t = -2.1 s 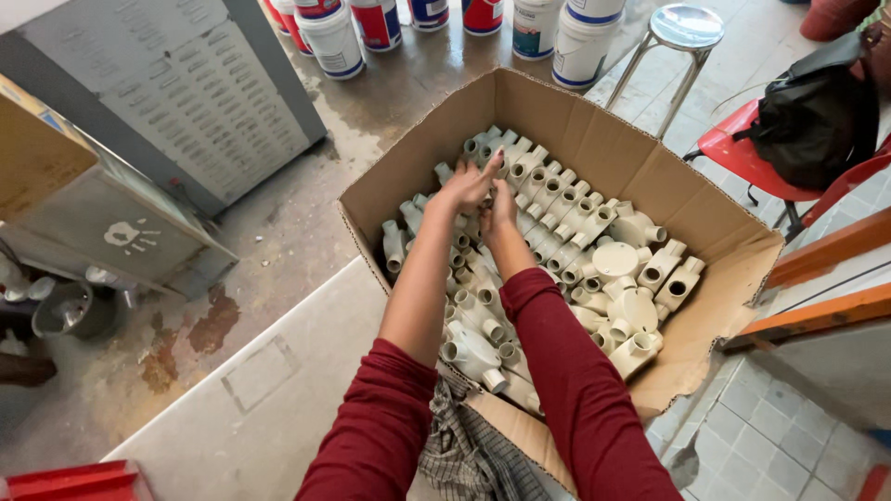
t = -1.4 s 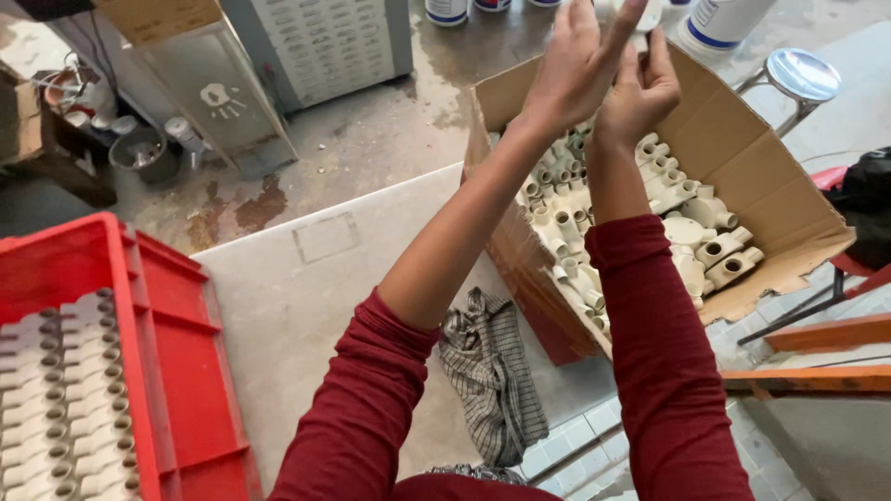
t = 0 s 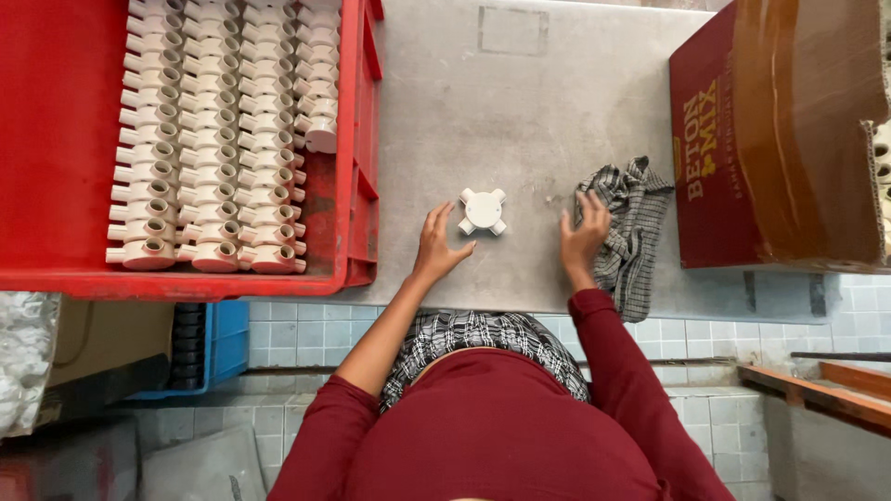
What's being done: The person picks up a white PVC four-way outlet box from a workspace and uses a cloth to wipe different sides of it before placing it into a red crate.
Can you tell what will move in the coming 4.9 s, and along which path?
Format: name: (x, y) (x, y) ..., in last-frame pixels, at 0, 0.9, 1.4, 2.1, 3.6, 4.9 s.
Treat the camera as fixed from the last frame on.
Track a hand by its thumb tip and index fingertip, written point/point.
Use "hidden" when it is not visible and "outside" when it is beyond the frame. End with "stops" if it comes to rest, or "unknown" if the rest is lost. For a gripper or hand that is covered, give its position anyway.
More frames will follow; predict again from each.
grey checked cloth: (626, 234) (557, 219) (560, 217) (566, 225) (566, 242) (573, 233)
left hand: (472, 245)/(453, 204) (474, 237)/(471, 192) (472, 234)/(470, 196) (477, 236)/(476, 197) stops
right hand: (561, 214)/(574, 193) (482, 233)/(481, 197) (466, 235)/(478, 196) (467, 262)/(479, 202) (521, 239)/(523, 248) (529, 240)/(529, 232)

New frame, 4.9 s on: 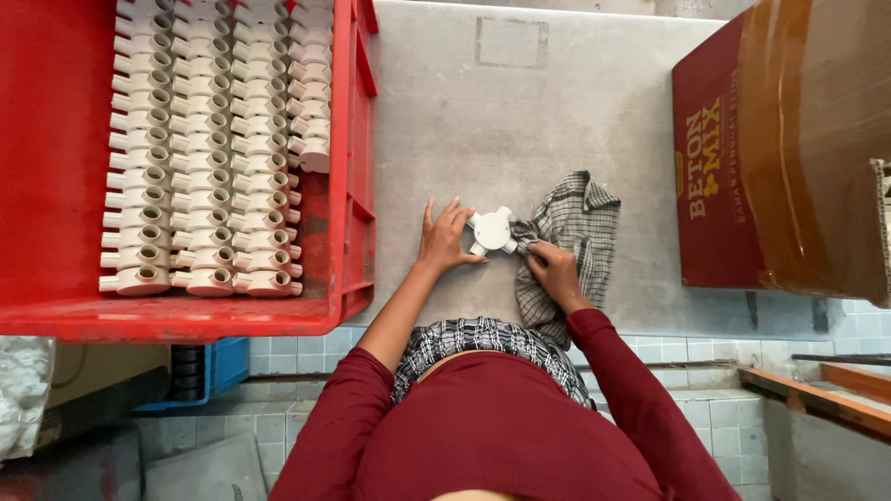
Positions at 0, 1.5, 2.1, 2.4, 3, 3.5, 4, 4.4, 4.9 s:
grey checked cloth: (571, 248) (565, 250) (573, 246) (578, 247) (572, 252) (577, 277) (571, 273) (583, 263) (577, 254)
left hand: (483, 261)/(474, 213) (482, 258)/(472, 212) (480, 262)/(473, 211) (478, 261)/(472, 211) (480, 260)/(474, 211) (483, 259)/(465, 218) (493, 259)/(464, 224) (500, 251)/(463, 225) (488, 252)/(483, 189)
right hand: (526, 255)/(525, 246) (510, 234)/(511, 221) (518, 241)/(515, 231) (518, 237)/(518, 226) (509, 232)/(506, 219) (529, 261)/(528, 249) (508, 251)/(506, 229) (532, 224)/(545, 201) (488, 230)/(486, 205)

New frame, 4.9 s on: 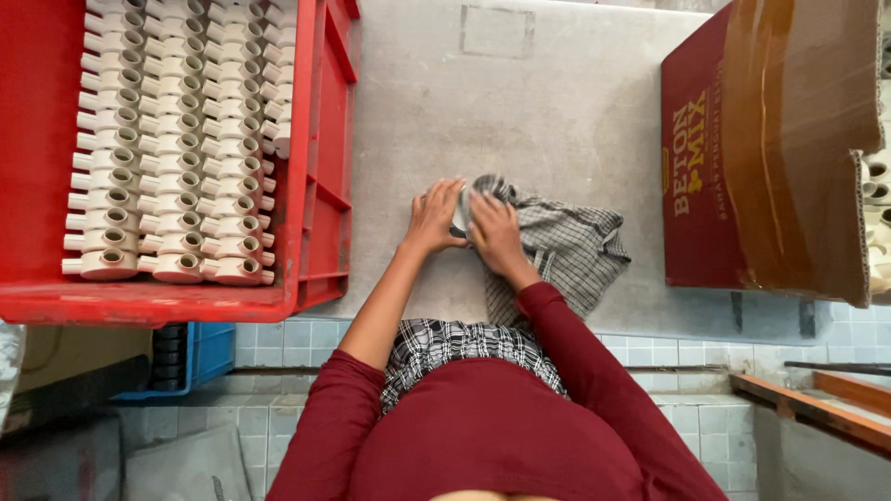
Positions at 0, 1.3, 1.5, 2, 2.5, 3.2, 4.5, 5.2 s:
white PVC four-way outlet box: (461, 210) (488, 231) (480, 223) stops
grey checked cloth: (557, 250) (571, 254) (566, 248) (569, 251) (570, 251) (563, 245) (573, 264) (566, 252)
left hand: (468, 246)/(463, 181) (473, 252)/(491, 211) (477, 249)/(470, 206) (471, 259)/(473, 207) (473, 262)/(471, 212) (484, 259)/(467, 215) (473, 244)/(464, 192) (478, 249)/(469, 213)
right hand: (467, 224)/(465, 198) (558, 200)/(560, 194) (576, 184)/(581, 177) (492, 238)/(493, 226) (512, 222)/(508, 216) (504, 239)/(503, 211) (531, 227)/(542, 230) (495, 244)/(498, 237)

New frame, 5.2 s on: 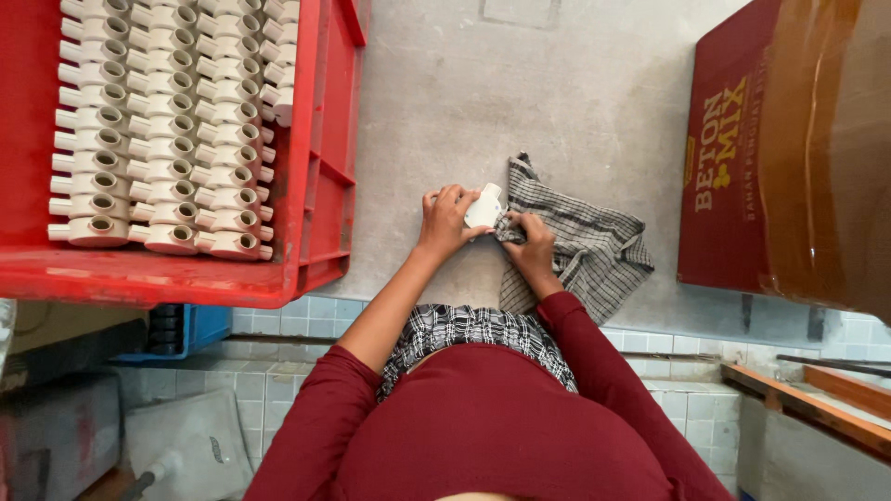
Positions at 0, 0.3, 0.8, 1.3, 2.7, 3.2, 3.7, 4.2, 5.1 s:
grey checked cloth: (578, 244) (577, 244) (576, 245) (574, 241) (553, 236) (570, 236) (581, 238) (581, 247) (558, 236)
left hand: (485, 235)/(478, 196) (488, 232)/(476, 195) (487, 238)/(479, 197) (485, 244)/(471, 190) (473, 246)/(461, 196) (479, 245)/(463, 195) (501, 241)/(497, 178) (510, 225)/(492, 173) (469, 246)/(462, 193)
right hand: (504, 230)/(508, 224) (505, 214)/(516, 210) (500, 205)/(514, 202) (490, 213)/(486, 199) (489, 249)/(473, 243) (533, 198)/(526, 188) (549, 222)/(548, 207) (545, 208)/(553, 204) (471, 227)/(464, 222)

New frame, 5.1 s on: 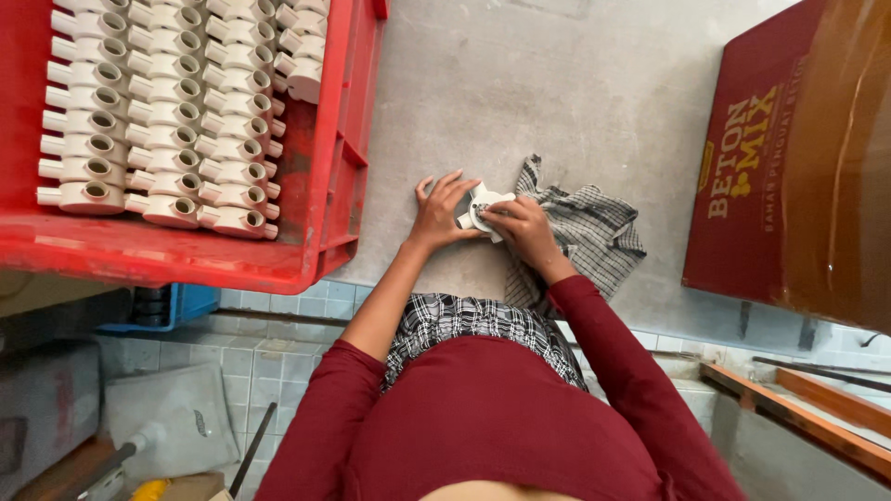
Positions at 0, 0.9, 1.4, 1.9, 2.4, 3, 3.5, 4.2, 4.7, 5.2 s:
grey checked cloth: (578, 234) (569, 233) (574, 238) (578, 238) (578, 241) (585, 243) (576, 248) (559, 237) (565, 237) (566, 241)
left hand: (483, 237)/(480, 182) (475, 225)/(476, 185) (478, 233)/(474, 183) (478, 234)/(477, 182) (475, 232)/(478, 186) (471, 230)/(476, 186) (475, 228)/(476, 186) (463, 214)/(472, 186) (464, 231)/(470, 186) (472, 233)/(470, 183)
right hand: (489, 218)/(482, 213) (471, 226)/(466, 224) (509, 205)/(506, 199) (520, 206)/(512, 195) (518, 212)/(516, 206) (525, 200)/(521, 196) (504, 244)/(506, 247) (461, 214)/(463, 213) (485, 237)/(480, 236) (475, 237)/(469, 234)

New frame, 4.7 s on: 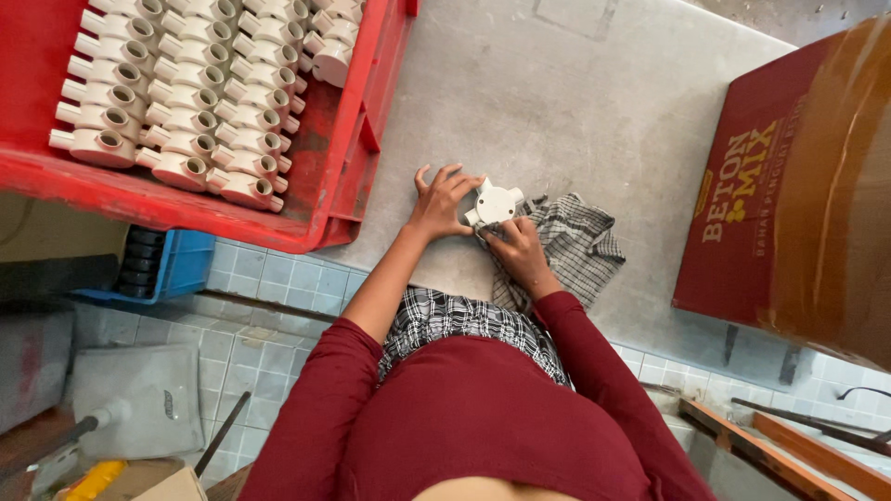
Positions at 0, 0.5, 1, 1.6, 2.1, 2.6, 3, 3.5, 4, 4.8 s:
white PVC four-way outlet box: (494, 206) (495, 206) (485, 196) (487, 198) (497, 199) (501, 199) (500, 197) (481, 194) (397, 82) (315, 46)
left hand: (468, 230)/(480, 187) (476, 233)/(480, 185) (474, 228)/(481, 167) (483, 228)/(482, 182) (486, 230)/(481, 181) (480, 231)/(483, 178) (497, 198)/(471, 177) (488, 214)/(464, 174) (359, 190)/(317, 63) outside/(287, 0)
right hand: (489, 237)/(484, 235) (479, 237)/(474, 233) (487, 198)/(479, 187) (500, 194)/(496, 179) (507, 212)/(517, 184) (568, 202)/(594, 192) (505, 204)/(534, 189) (494, 206)/(508, 187) (437, 101)/(475, 22) (354, 18)/(377, 34)

